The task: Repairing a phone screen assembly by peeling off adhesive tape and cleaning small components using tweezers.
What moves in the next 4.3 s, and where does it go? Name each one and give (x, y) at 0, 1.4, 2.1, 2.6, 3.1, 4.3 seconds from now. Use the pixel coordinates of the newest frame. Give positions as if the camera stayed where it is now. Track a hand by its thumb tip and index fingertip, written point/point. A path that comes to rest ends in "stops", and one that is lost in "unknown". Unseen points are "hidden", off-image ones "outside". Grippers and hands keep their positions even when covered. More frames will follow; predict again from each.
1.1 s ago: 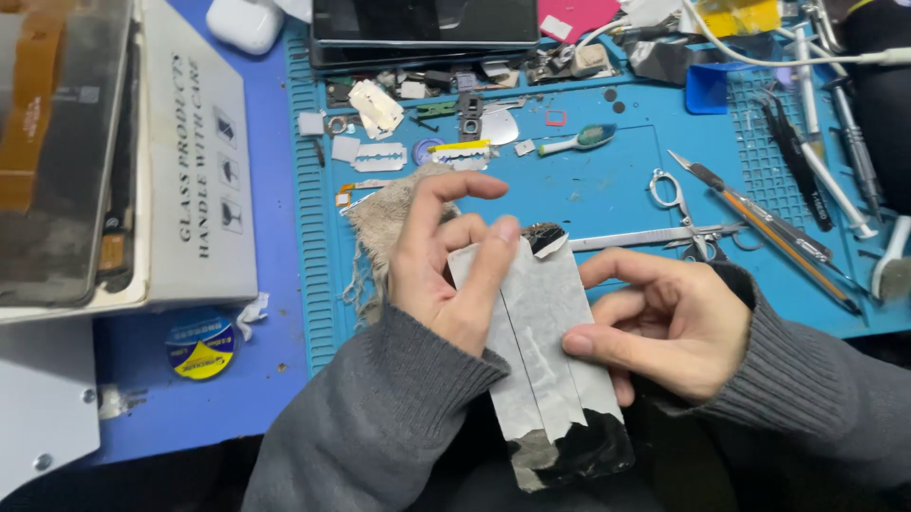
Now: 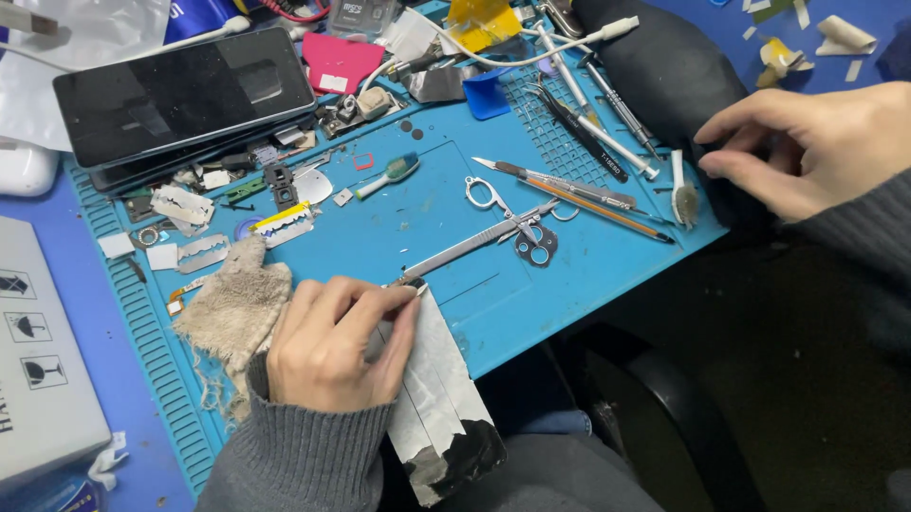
phone panel covered in white tape strips: (431, 398) (413, 403) (407, 400) (439, 387) (427, 379) (423, 377)
small silver scissors: (512, 218) hidden (480, 444) (493, 248) (460, 263) (453, 270)
left hand: (414, 291)/(409, 295) (357, 313)/(365, 301) (487, 484)/(477, 498) (415, 303)/(393, 301) (396, 282)/(400, 291) (392, 285)/(397, 294)

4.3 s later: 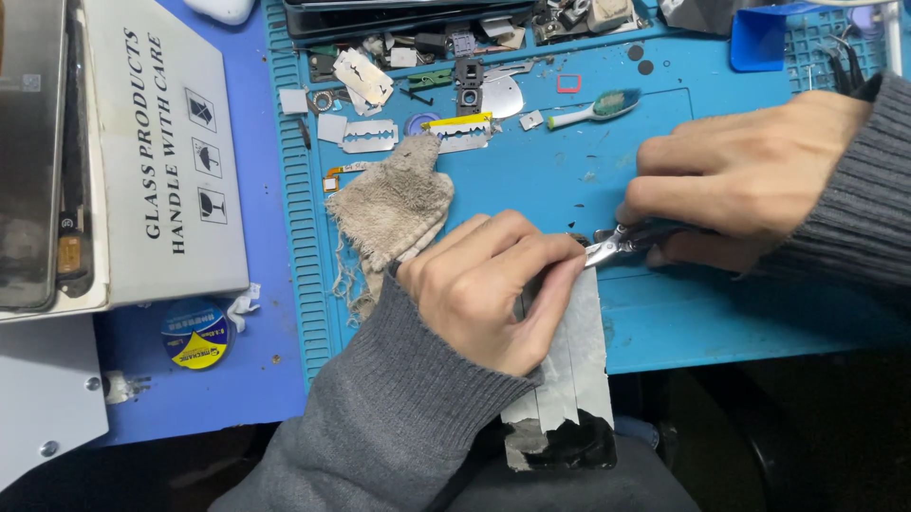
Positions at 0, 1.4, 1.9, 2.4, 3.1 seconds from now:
phone panel covered in white tape strips: (567, 356) (558, 362) (583, 348) (591, 343) (600, 343)
small silver scissors: (626, 243) (616, 247) (698, 190) (768, 134) (768, 134)
left hand: (579, 242)/(577, 254) (576, 243)/(574, 255) (564, 241)/(561, 259) (637, 308)/(616, 309) (615, 283)/(628, 276)
right hand: (648, 233)/(644, 209) (641, 242)/(649, 217) (733, 205)/(687, 164) (774, 272)/(708, 216) (699, 313)/(680, 264)

